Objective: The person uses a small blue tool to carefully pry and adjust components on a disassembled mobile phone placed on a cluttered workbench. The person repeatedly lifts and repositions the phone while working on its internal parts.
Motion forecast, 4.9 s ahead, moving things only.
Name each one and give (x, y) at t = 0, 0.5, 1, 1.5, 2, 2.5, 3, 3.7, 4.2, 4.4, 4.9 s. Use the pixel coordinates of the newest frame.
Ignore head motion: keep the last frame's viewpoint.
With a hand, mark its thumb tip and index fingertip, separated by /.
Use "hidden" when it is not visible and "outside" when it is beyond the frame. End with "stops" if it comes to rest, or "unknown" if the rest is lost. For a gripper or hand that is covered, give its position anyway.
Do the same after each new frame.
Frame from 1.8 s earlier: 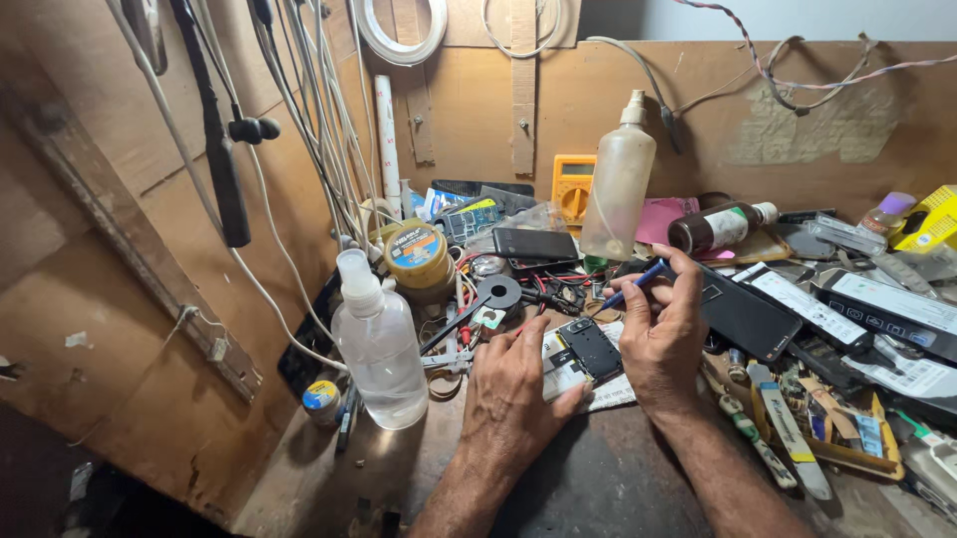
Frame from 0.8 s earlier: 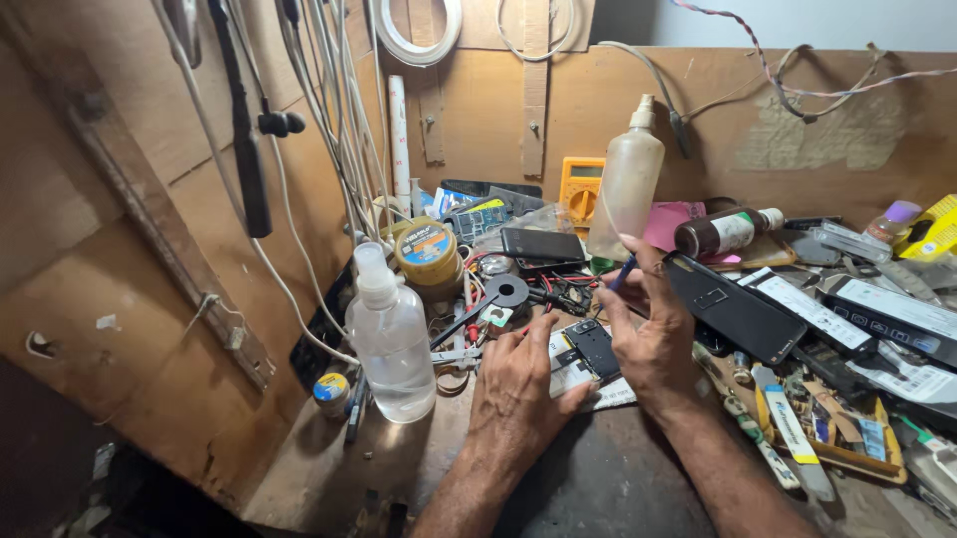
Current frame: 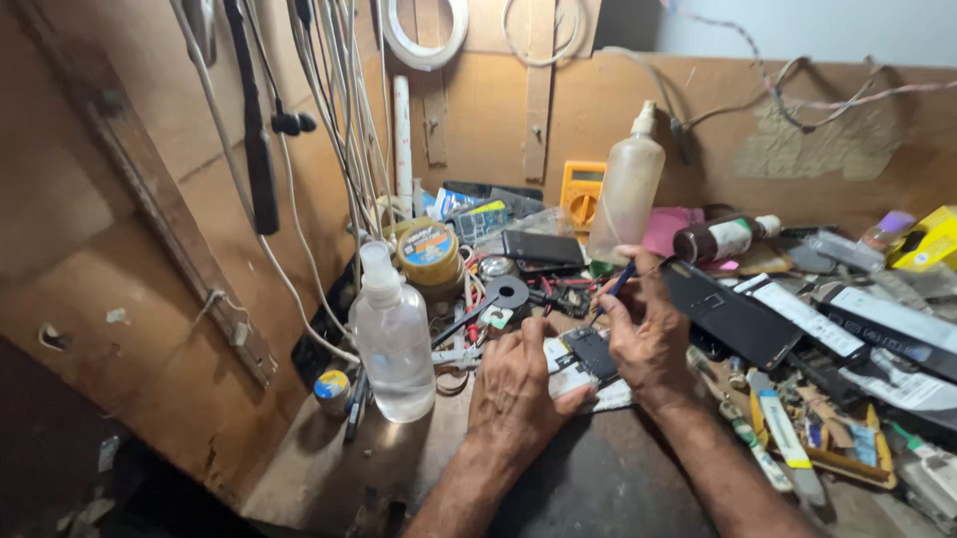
disassembled mobile phone: (568, 366) (568, 366) (571, 366) (572, 365) (571, 365) (569, 365) (569, 363) (550, 370) (574, 342) (574, 343) (568, 321)
small blue screwdriver: (615, 290) (619, 285) (627, 284) (624, 285) (625, 288) (626, 283) (685, 293) (693, 295) stops
left hand: (586, 394)/(551, 329) (584, 395)/(546, 319) (587, 395)/(547, 313) (587, 396)/(554, 329) (584, 395)/(553, 331) (584, 396)/(554, 334) (584, 392)/(554, 331) (567, 374)/(541, 322) (569, 330)/(586, 319) (570, 338)/(579, 332) (552, 318)/(578, 287)
right hand: (603, 298)/(624, 247) (602, 288)/(630, 244) (625, 277)/(641, 239) (618, 282)/(637, 242) (621, 278)/(638, 240) (617, 283)/(649, 233) (682, 291)/(731, 250) (688, 293)/(735, 258) (695, 294)/(744, 264) stops

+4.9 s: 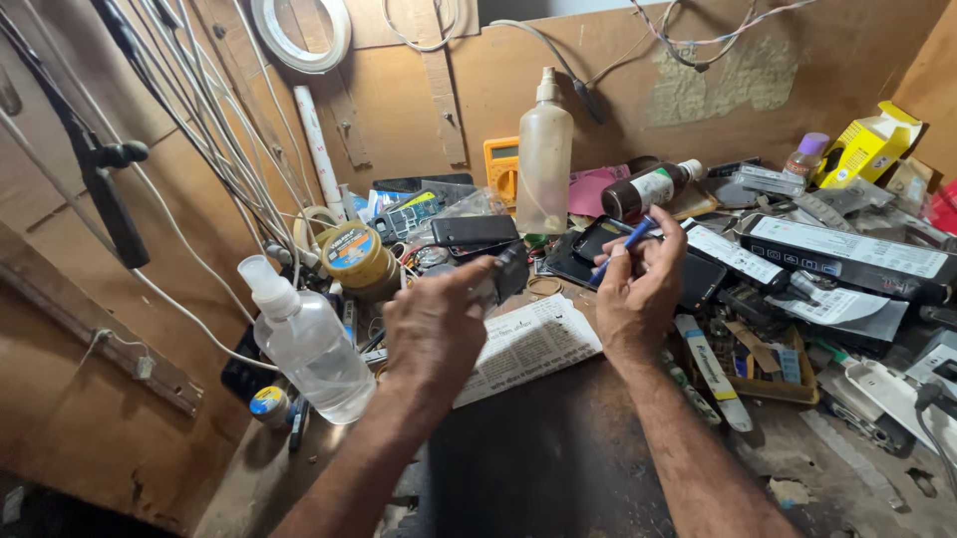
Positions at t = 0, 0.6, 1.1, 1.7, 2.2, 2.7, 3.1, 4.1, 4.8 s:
disassembled mobile phone: (490, 296) (469, 351) (479, 360) (481, 358) (483, 358) (493, 354) (502, 342) stops
small blue screwdriver: (621, 251) (533, 296) (573, 280) (590, 281) (580, 287) (594, 273) (590, 271) (597, 247) (532, 268)
left hand: (474, 296)/(496, 262) (468, 327)/(466, 309) (481, 336)/(477, 326) (481, 336)/(472, 327) (482, 338)/(476, 325) (494, 337)/(490, 309) (531, 376)/(487, 297) (527, 362)/(465, 283) (526, 361)/(471, 284)
right hand: (618, 247)/(653, 207) (528, 313)/(529, 302) (561, 294)/(574, 297) (572, 291)/(585, 283) (550, 326)/(591, 303) (570, 280)/(602, 271) (567, 277)/(592, 265) (579, 248)/(575, 253) (524, 263)/(542, 226)

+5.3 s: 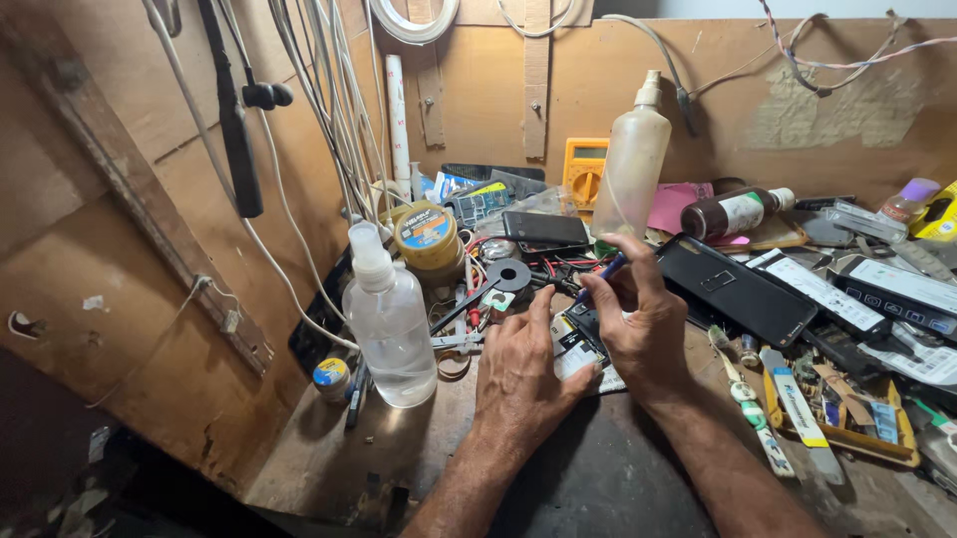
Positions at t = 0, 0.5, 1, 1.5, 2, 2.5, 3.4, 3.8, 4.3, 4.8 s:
small blue screwdriver: (598, 281) (594, 277) (595, 275) (589, 276) (655, 256) (703, 255) (704, 260) (723, 261) (651, 274) (625, 273)
left hand: (590, 372)/(547, 285) (592, 372)/(551, 285) (594, 371)/(542, 274) (596, 371)/(541, 276) (597, 376)/(544, 275) (583, 381)/(556, 274) (594, 383)/(564, 271) (601, 382)/(560, 278) stops
right hand: (587, 281)/(610, 236) (582, 281)/(604, 227) (572, 285)/(602, 228) (574, 290)/(596, 233) (631, 266)/(699, 209) (683, 254)/(761, 211) (687, 256)/(760, 221) (711, 256)/(781, 227) (636, 275)/(684, 222) (608, 279)/(643, 225)

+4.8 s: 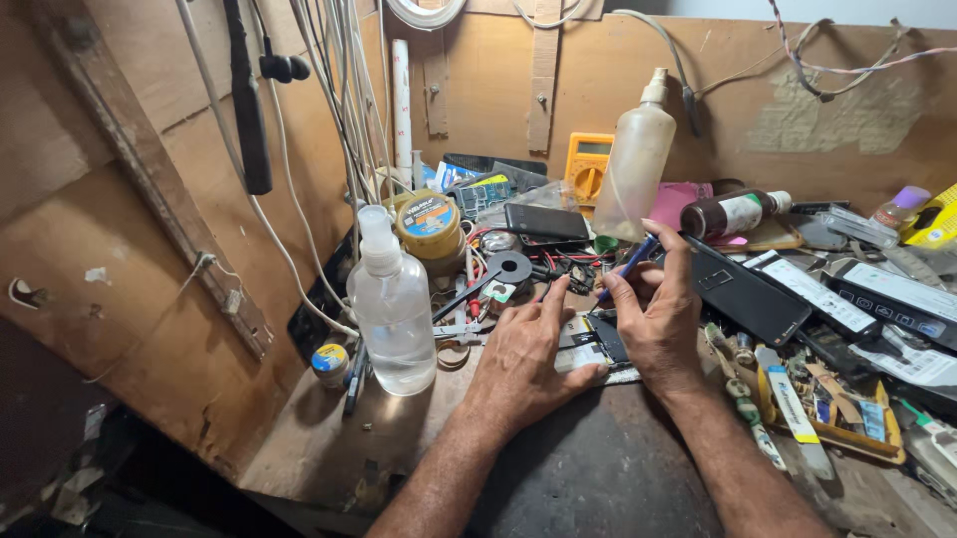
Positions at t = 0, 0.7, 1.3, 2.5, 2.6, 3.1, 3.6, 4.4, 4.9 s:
small blue screwdriver: (625, 269) (613, 267) (614, 268) (612, 269) (611, 270) (616, 269) (613, 267) (656, 264) (681, 273)
right hand: (607, 274)/(644, 222) (587, 285)/(621, 223) (595, 288)/(627, 225) (611, 264)/(621, 219) (596, 268)/(621, 225) (610, 261)/(626, 216) (600, 268)/(623, 222) (650, 266)/(691, 215) (679, 264)/(716, 224)

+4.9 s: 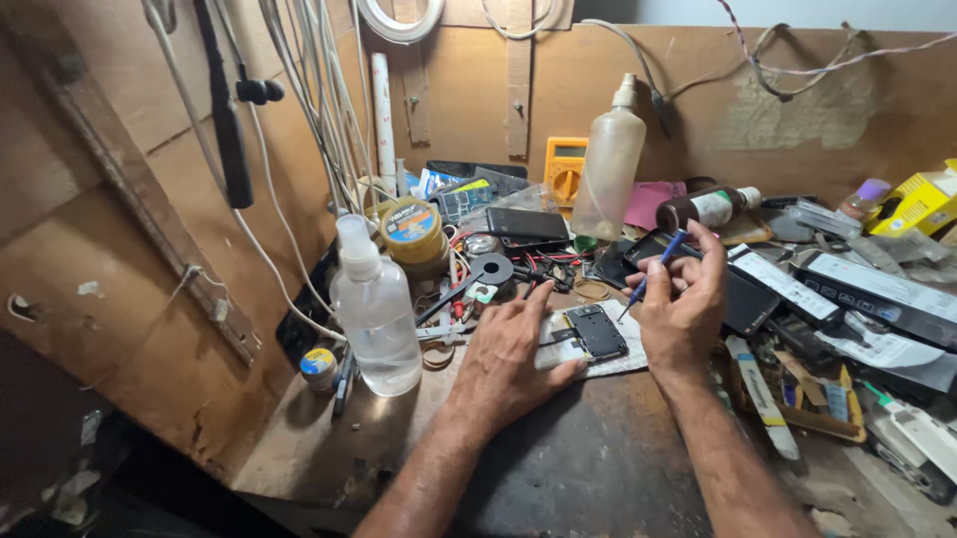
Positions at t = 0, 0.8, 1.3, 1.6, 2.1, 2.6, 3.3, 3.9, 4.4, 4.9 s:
disassembled mobile phone: (565, 342) (558, 338) (544, 314) (546, 316) (539, 333) (565, 300) (590, 309) (550, 311) (547, 330) (555, 347)
small blue screwdriver: (655, 271) (681, 259) (636, 286) (634, 286) (636, 282) (705, 272) (696, 270) (694, 269) (683, 250) (672, 261)
left hand: (580, 368)/(543, 278) (567, 371)/(530, 276) (561, 341)/(506, 259) (570, 342)/(511, 264) (538, 336)/(537, 317) (544, 313)/(556, 287) (557, 322)/(579, 294) (543, 313)/(535, 272) (544, 312)/(545, 304) (556, 318)/(548, 313)
right hand: (652, 262)/(686, 223) (673, 265)/(703, 239) (601, 279)/(608, 319) (600, 294)/(598, 319) (606, 290)/(603, 313) (685, 247)/(667, 268) (676, 251)/(658, 271) (671, 253)/(660, 276) (673, 243)/(644, 259) (686, 244)/(680, 257)

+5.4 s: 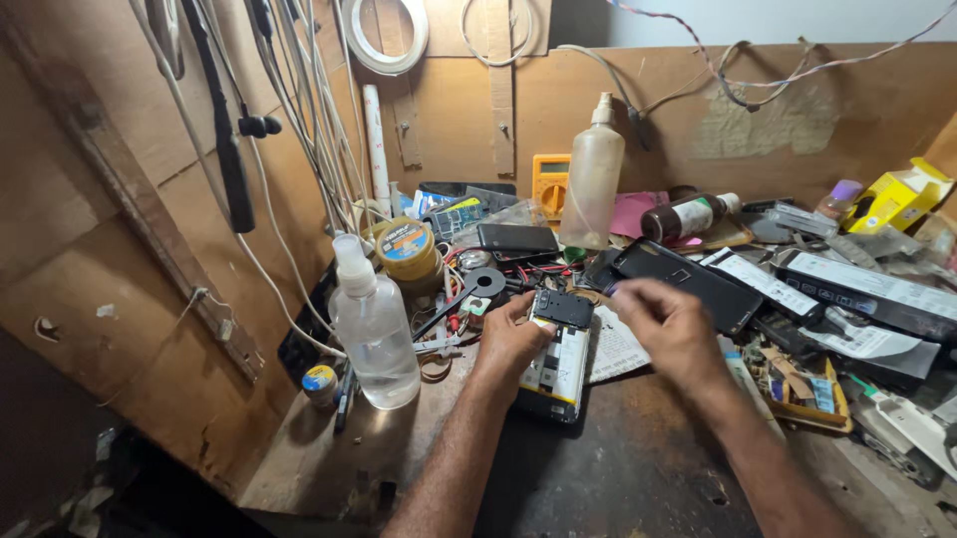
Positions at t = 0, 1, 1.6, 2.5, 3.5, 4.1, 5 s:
disassembled mobile phone: (553, 356) (558, 355) (557, 352) (558, 354) (542, 370) (541, 332) (527, 284)
small blue screwdriver: (613, 291) (607, 339) (592, 343) (597, 344) (670, 296) (656, 293) (622, 324)
left hand: (551, 328)/(537, 293) (551, 331)/(545, 290) (549, 325)/(550, 298) (551, 324)/(537, 289) (543, 343)/(554, 321) (535, 301)/(540, 309) (520, 269)/(535, 263)
right hand: (622, 299)/(616, 288) (584, 336)/(587, 327) (578, 341)/(576, 328) (581, 339)/(581, 327) (656, 296)/(649, 284) (641, 285)/(636, 303) (594, 316)/(609, 319)

